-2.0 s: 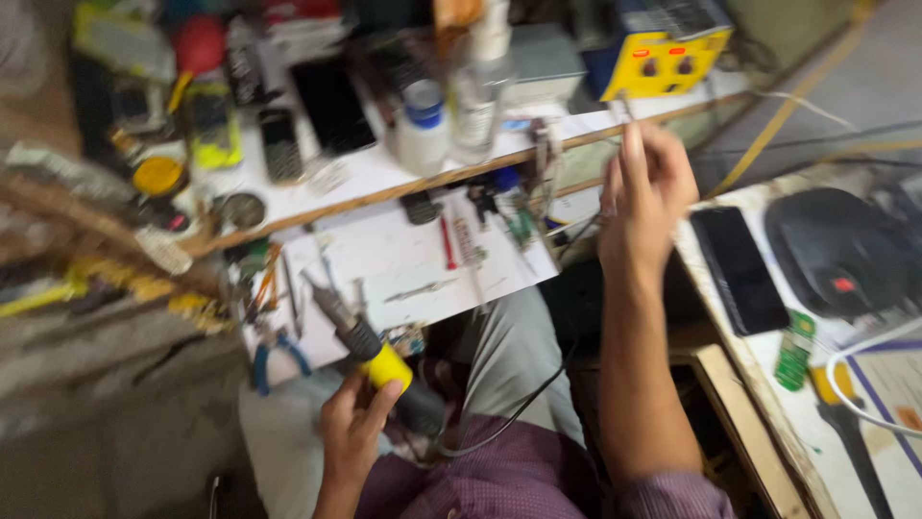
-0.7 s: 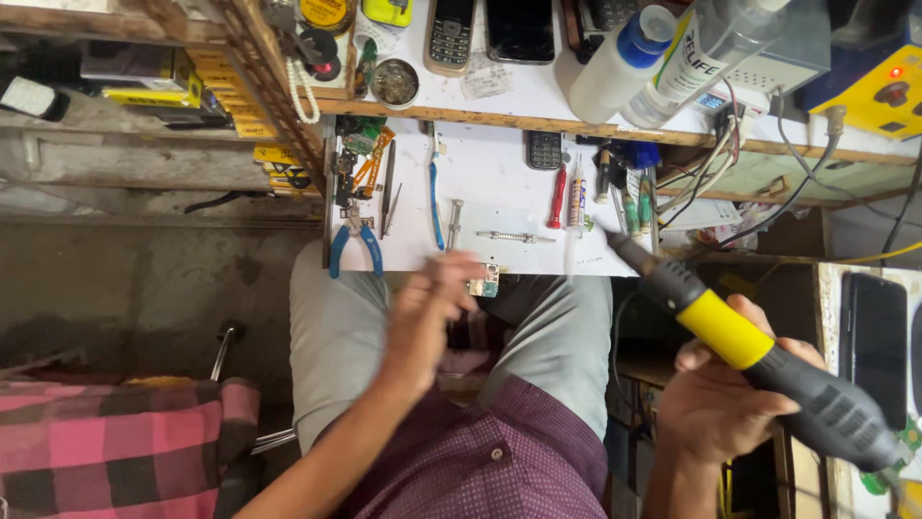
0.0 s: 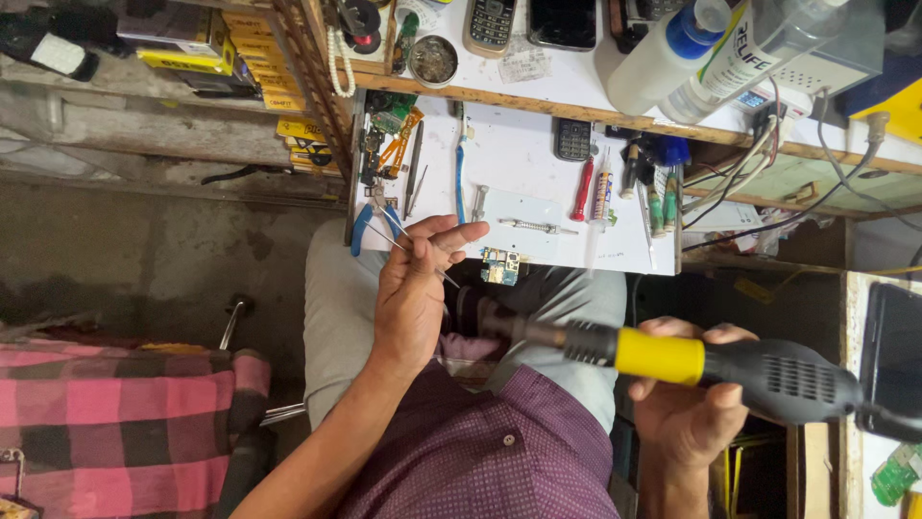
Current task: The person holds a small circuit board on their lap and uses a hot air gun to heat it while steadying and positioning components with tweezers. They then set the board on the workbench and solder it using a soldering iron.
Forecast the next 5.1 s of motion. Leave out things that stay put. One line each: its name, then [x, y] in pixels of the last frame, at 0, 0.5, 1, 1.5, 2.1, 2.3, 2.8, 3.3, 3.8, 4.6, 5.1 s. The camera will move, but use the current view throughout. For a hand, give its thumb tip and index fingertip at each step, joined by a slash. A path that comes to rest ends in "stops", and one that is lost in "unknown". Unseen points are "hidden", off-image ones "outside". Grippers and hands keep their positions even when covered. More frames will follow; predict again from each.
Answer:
black and yellow hot air gun: [677, 359] [686, 362] [750, 323] [654, 266] [647, 258] [634, 249] [622, 242] [618, 241] [612, 236] [590, 231] [596, 229]
silver metal tweezers: [411, 248] [405, 247] [425, 293] [449, 314] [463, 338] [469, 341] [471, 341] stops
left hand: [421, 242]/[449, 224] [410, 245]/[439, 225] [420, 306]/[439, 294] [439, 325]/[455, 326] [468, 334]/[470, 337] [474, 339]/[471, 340] [477, 339]/[476, 338] stops
right hand: [734, 394]/[707, 348] [766, 382]/[712, 339] [765, 336]/[769, 301] [637, 256]/[650, 245] [618, 251]/[639, 234] [607, 247]/[624, 227] [590, 240]/[606, 223] [592, 238]/[606, 222] [581, 235]/[595, 219] [558, 232]/[572, 217] [563, 229]/[577, 214]

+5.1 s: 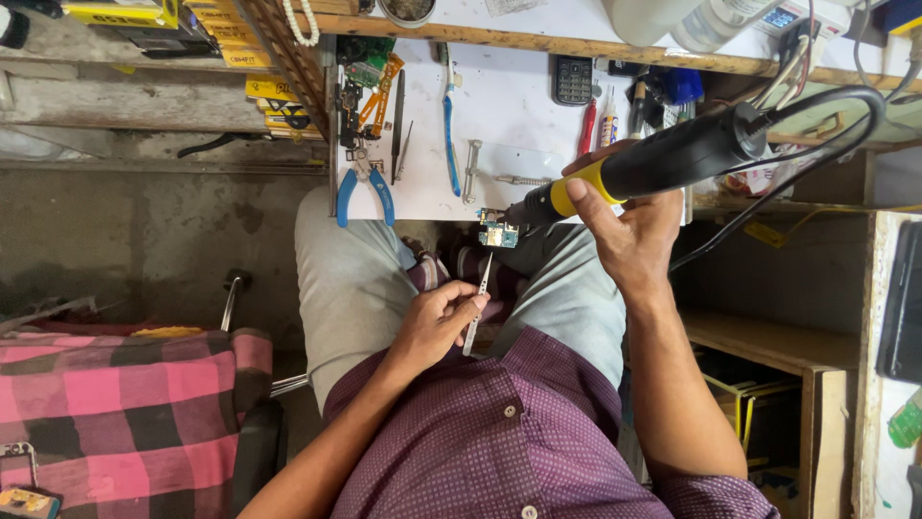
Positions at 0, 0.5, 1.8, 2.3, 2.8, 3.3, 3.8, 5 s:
black and yellow hot air gun: [602, 183] [603, 181] [621, 195] [648, 234] [656, 255] [656, 259] [651, 261] [640, 260]
right hand: [566, 185]/[581, 168] [569, 182]/[587, 166] [591, 191]/[609, 175] [623, 228]/[651, 207] [632, 248]/[668, 231] [632, 254]/[663, 238] [628, 257]/[660, 237] [610, 259]/[648, 238]

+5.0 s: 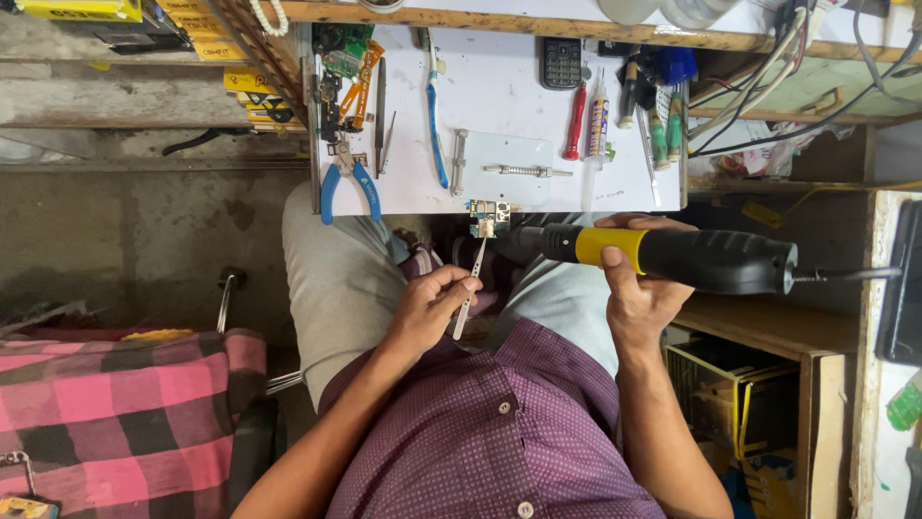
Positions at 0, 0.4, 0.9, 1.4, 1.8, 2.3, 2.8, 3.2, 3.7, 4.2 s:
black and yellow hot air gun: [634, 249] [632, 248] [639, 242] [625, 232] [632, 226] [632, 228] [627, 226] [618, 225] [625, 218] [620, 205]
right hand: [603, 249]/[641, 226] [603, 245]/[639, 223] [608, 241]/[645, 220] [593, 230]/[631, 207] [599, 225]/[636, 201] [600, 226]/[634, 204] [595, 226]/[629, 200] [587, 226]/[620, 198] [593, 219]/[626, 192] [588, 206]/[621, 179]

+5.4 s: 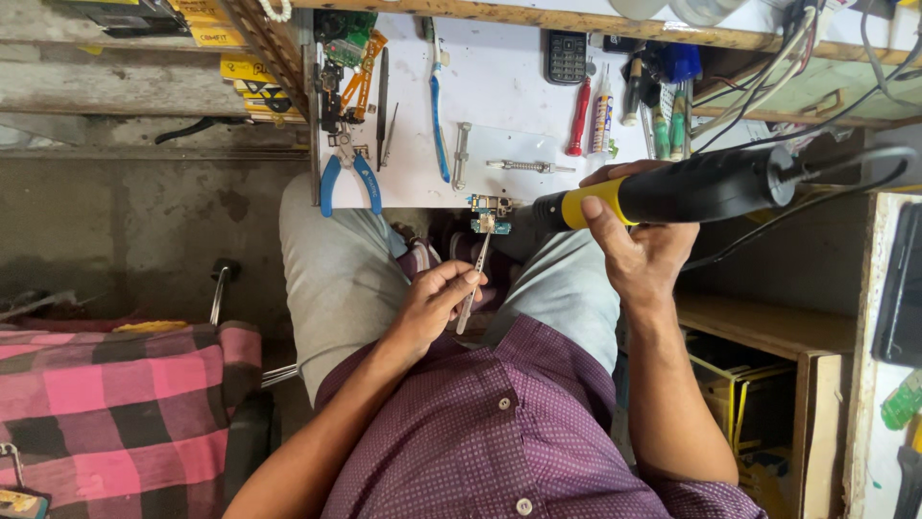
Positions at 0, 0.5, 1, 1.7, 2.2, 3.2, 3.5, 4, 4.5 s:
black and yellow hot air gun: [619, 200] [622, 195] [617, 195] [615, 194] [619, 195] [612, 191] [611, 192] [611, 194] [594, 191]
right hand: [585, 202]/[613, 174] [588, 195]/[617, 171] [584, 195]/[613, 170] [581, 195]/[610, 168] [585, 194]/[618, 169] [579, 191]/[606, 167] [579, 191]/[603, 166] [579, 194]/[608, 169] [559, 193]/[586, 167]

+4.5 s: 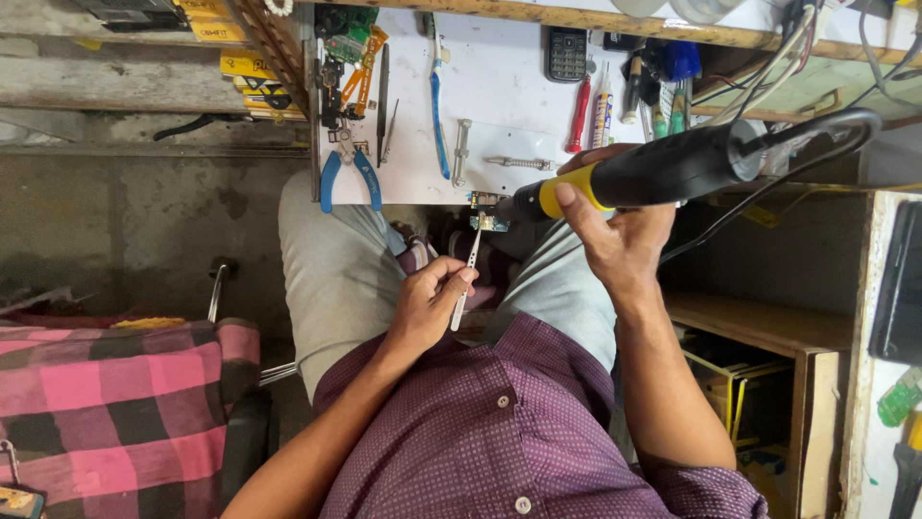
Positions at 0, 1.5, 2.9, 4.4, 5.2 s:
black and yellow hot air gun: [594, 187] [576, 172] [569, 169] [583, 164] [584, 162]
silver metal tweezers: [467, 278] [467, 278] [468, 278] [471, 274] [476, 260]
right hand: [559, 190]/[586, 163] [540, 173]/[558, 159] [536, 170]/[553, 160] [554, 163]/[567, 147] [555, 162]/[568, 148]

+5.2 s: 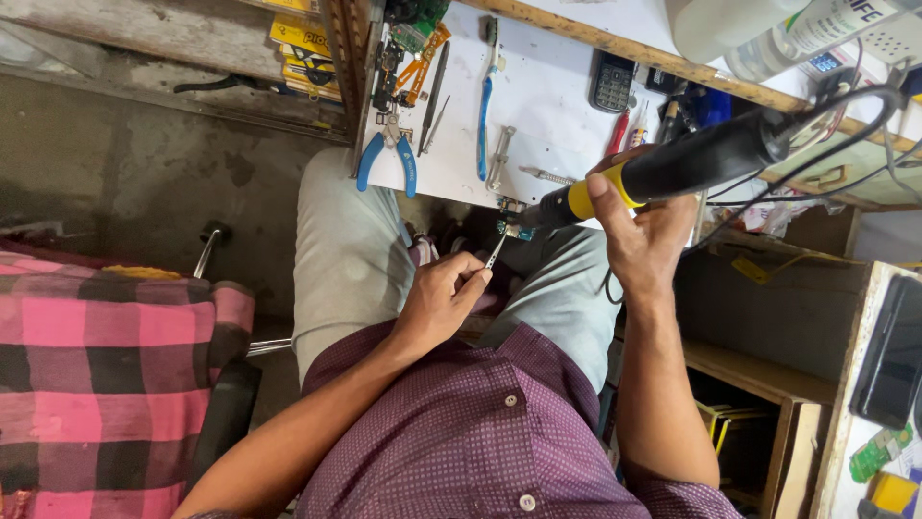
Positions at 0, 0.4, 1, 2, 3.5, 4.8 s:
black and yellow hot air gun: [621, 185] [624, 187] [622, 189] [626, 191] [630, 196] [642, 198]
left hand: [487, 274]/[481, 273] [486, 274]/[480, 272] [484, 273]/[476, 273] [485, 273]/[476, 273] [497, 265]/[502, 272] [488, 265]/[500, 276]
right hand: [594, 179]/[607, 169] [595, 178]/[608, 173] [595, 183]/[605, 177] [597, 186]/[611, 175] [605, 187]/[617, 179] [621, 186]/[633, 178]

